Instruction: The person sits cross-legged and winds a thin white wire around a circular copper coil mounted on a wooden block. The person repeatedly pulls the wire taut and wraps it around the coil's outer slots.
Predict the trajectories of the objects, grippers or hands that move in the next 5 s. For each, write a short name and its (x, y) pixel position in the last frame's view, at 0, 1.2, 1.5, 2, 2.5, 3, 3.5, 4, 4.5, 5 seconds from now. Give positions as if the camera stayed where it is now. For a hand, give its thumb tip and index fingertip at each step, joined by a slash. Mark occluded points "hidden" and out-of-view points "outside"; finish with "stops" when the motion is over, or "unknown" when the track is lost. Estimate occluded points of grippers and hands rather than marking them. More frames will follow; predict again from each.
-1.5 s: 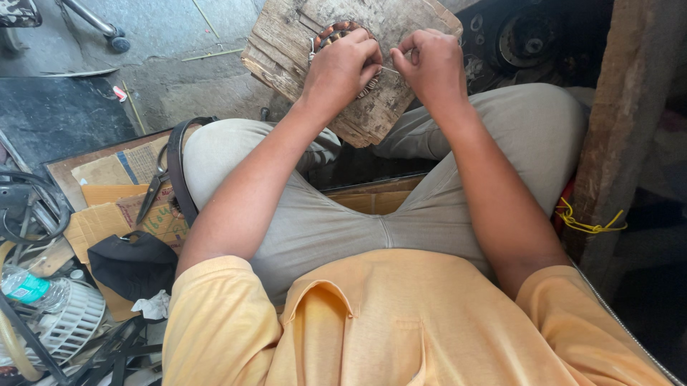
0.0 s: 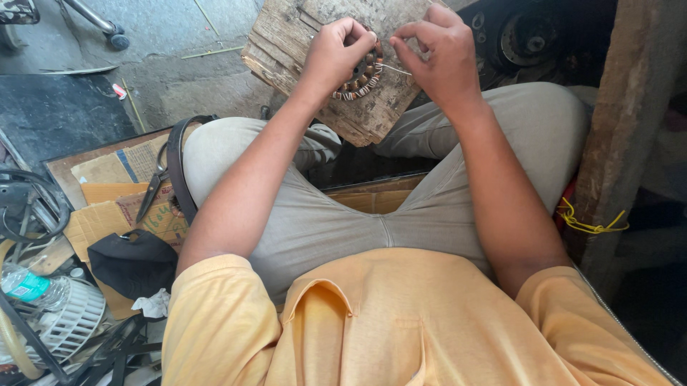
thin white wire: (394, 69) (389, 66) (390, 66) (388, 65) (387, 65) (386, 65) (386, 65) (384, 63) (384, 62) (296, 51)
left hand: (373, 36)/(367, 47) (373, 52)/(366, 47) (372, 54)/(370, 50) (371, 56)/(370, 50) (370, 55)/(369, 51) (369, 57)/(370, 50) (369, 56)/(369, 48) (370, 56)/(367, 45) (372, 56)/(364, 47) (105, 17)/(104, 4)
right hand: (397, 42)/(401, 38) (404, 61)/(409, 51) (403, 61)/(408, 50) (398, 60)/(401, 50) (398, 62)/(403, 56) (394, 63)/(401, 57) (396, 63)/(400, 62) (392, 61)/(398, 58) (390, 60)/(396, 55) (399, 67)/(405, 62)

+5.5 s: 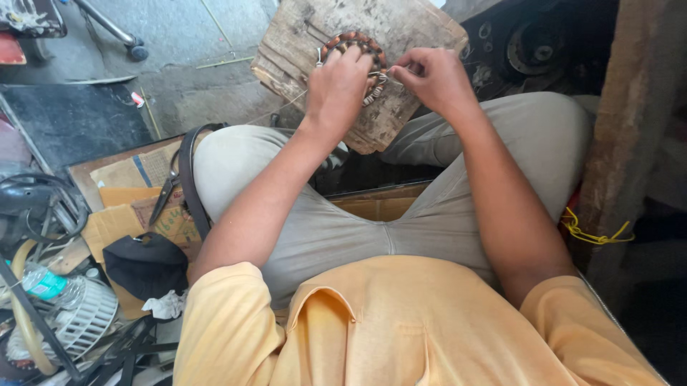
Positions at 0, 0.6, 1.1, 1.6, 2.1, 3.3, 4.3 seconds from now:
thin white wire: (381, 73) (301, 52) (385, 73) (342, 48) (301, 47) (414, 63) (381, 49)
left hand: (365, 78)/(360, 62) (39, 12)/(57, 9) (362, 82)/(365, 60) (275, 18)/(283, 32) (207, 19)/(202, 46) (328, 11)/(326, 14) (373, 43)/(369, 38)
right hand: (390, 68)/(398, 64) (394, 65)/(398, 73) (391, 62)/(397, 70) (393, 61)/(396, 71) (385, 68)/(384, 60) (459, 35)/(466, 35) (403, 45)/(399, 52)

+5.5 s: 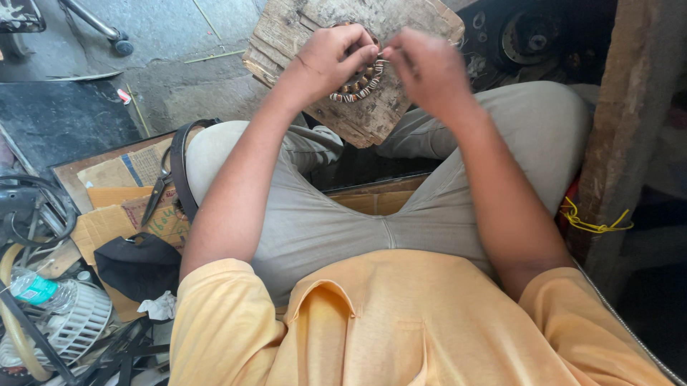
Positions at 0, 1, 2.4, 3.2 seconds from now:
thin white wire: (382, 56) (412, 19) (397, 63) (390, 66)
left hand: (378, 51)/(371, 53) (355, 39)/(350, 36) (379, 64)/(376, 60) (383, 60)/(376, 54)
right hand: (388, 50)/(393, 43) outside (413, 53)/(409, 45) (399, 57)/(404, 51)

